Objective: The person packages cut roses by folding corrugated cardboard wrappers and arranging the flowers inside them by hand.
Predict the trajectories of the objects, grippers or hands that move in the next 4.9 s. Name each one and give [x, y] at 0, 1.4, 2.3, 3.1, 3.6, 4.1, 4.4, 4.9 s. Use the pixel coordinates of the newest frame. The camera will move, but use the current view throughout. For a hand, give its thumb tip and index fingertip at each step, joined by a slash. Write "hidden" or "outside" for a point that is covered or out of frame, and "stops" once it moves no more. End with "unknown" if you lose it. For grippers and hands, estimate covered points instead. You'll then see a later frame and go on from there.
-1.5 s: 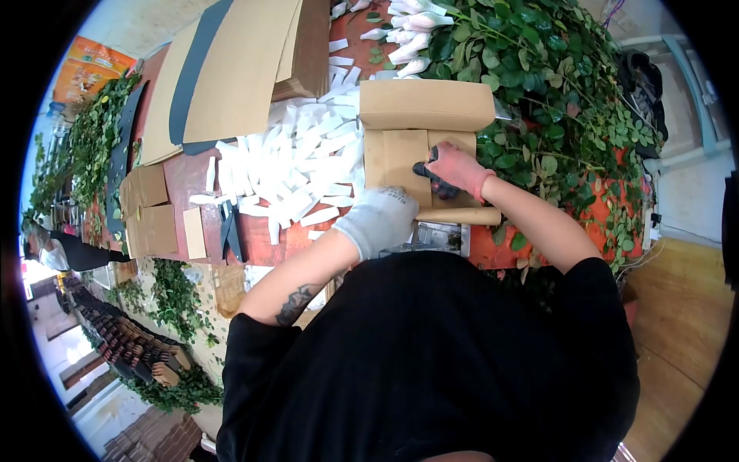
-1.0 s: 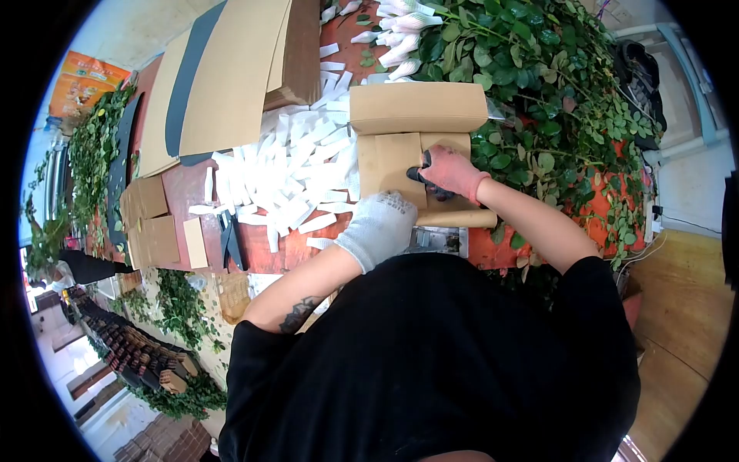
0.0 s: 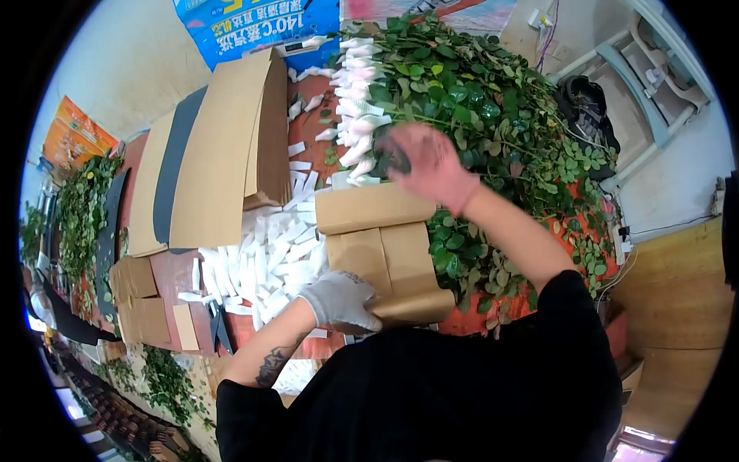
bunch of five pink roses: hidden hidden hidden hidden hidden [459, 88] [459, 88] [436, 81]
leafy bunch of sleeved roses: hidden [402, 71] [451, 54] hidden hidden hidden hidden hidden
large leafy bunch of sleeved roses: hidden [399, 47] hidden [401, 51] outside hidden hidden hidden
left hand: [378, 325]/[369, 297] [386, 141]/[392, 112] [390, 127]/[392, 127] unknown
right hand: [387, 172]/[389, 148] [414, 79]/[405, 67] [465, 79]/[465, 47] [404, 44]/[399, 33] outside [446, 102]/[442, 79] [428, 61]/[419, 47] [430, 88]/[414, 70]

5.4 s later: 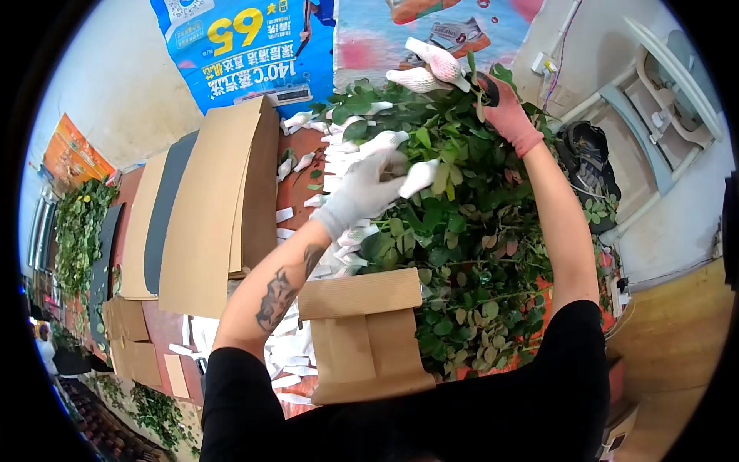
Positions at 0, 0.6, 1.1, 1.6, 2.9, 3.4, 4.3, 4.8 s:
bunch of five pink roses: [468, 115] [464, 145] [460, 142] [468, 165] hidden hidden [535, 320] [401, 344]
left hand: [407, 184]/[402, 162] [404, 140]/[428, 140] [390, 157]/[387, 135] [418, 157]/[438, 146] [526, 136]/[474, 73] [517, 110]/[516, 98] [349, 399]/[346, 359] [365, 407]/[352, 391]
right hand: [472, 108]/[468, 74] [465, 145]/[457, 109] [460, 146]/[454, 110] [460, 172]/[447, 129] unknown

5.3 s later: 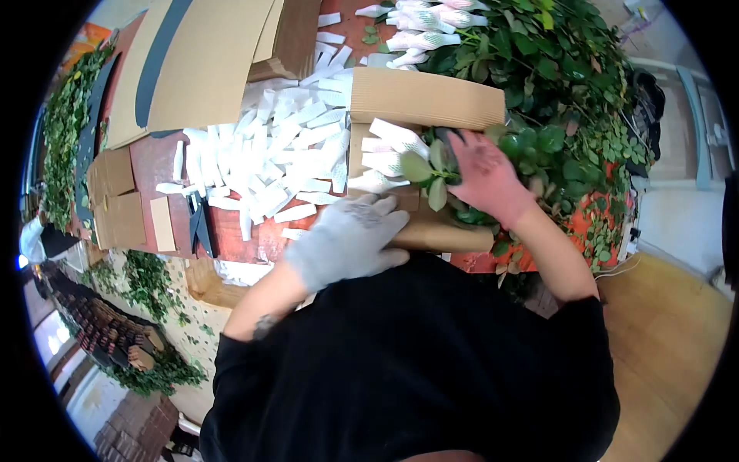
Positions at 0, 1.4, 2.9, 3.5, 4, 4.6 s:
bunch of five pink roses: [473, 164] [469, 169] [464, 176] [459, 174] [461, 176] [464, 178]
white mesh bud sleeve: [372, 182] [387, 206] [325, 177] hidden hidden hidden
white mesh bud sleeve: [382, 163] [388, 185] [388, 185] [388, 185] [386, 188] [372, 188]
white mesh bud sleeve: [381, 147] [382, 166] stops
left hand: [400, 250]/[394, 212] [381, 171]/[386, 151] [328, 199]/[326, 184] [394, 252]/[390, 220] [369, 191]/[371, 179] [372, 199]/[391, 185]
right hand: [452, 183]/[454, 136] [433, 209]/[422, 171] [424, 215]/[407, 193] [417, 200]/[413, 180] [425, 193]/[412, 176] [422, 206]/[416, 190]

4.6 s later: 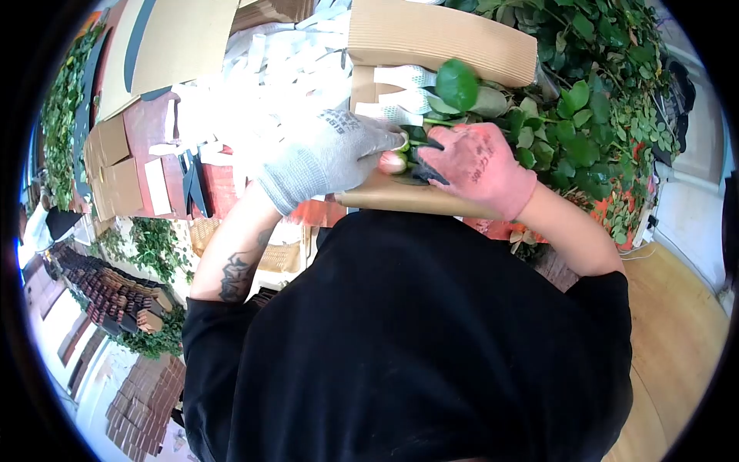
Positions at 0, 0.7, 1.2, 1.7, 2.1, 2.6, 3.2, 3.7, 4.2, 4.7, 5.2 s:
white mesh bud sleeve: [387, 113] [387, 113] [390, 118] [341, 115] hidden hidden hidden hidden hidden hidden hidden
white mesh bud sleeve: [405, 100] [405, 100] [405, 100] [405, 100] [405, 100] [405, 100] [405, 100] [405, 100] [405, 100] [384, 98] [392, 98]
left hand: [373, 151]/[397, 136] [380, 164]/[400, 150] [360, 124]/[357, 116] [302, 121]/[302, 112] [423, 200]/[413, 154] [412, 194]/[403, 162] [383, 141]/[381, 129] [366, 145]/[374, 128] [402, 164]/[402, 134] [397, 167]/[397, 139] [370, 104]/[373, 90]
right hand: [433, 162]/[427, 143] [437, 128]/[422, 113] [440, 124]/[415, 101] [438, 125]/[418, 105] [441, 133]/[415, 116] [451, 135]/[428, 120] [447, 144]/[432, 122] [447, 136]/[426, 123] [447, 133]/[434, 106] [426, 117]/[417, 90] [436, 113]/[424, 89]

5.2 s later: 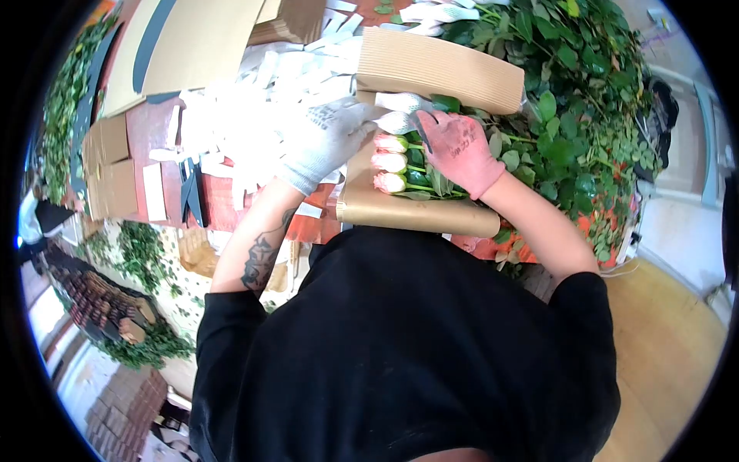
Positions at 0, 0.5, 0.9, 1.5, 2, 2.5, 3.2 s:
left hand: [372, 127]/[375, 114] [396, 164]/[404, 131] [401, 167]/[405, 140] [375, 97]/[368, 99] [376, 96]/[366, 106] [372, 101]/[357, 120] [361, 99]/[353, 110]
right hand: [430, 137]/[420, 115] [434, 141]/[422, 120] [430, 113]/[426, 98] [426, 124]/[413, 100] [436, 114]/[434, 102] [423, 114]/[416, 101] [435, 112]/[428, 97]

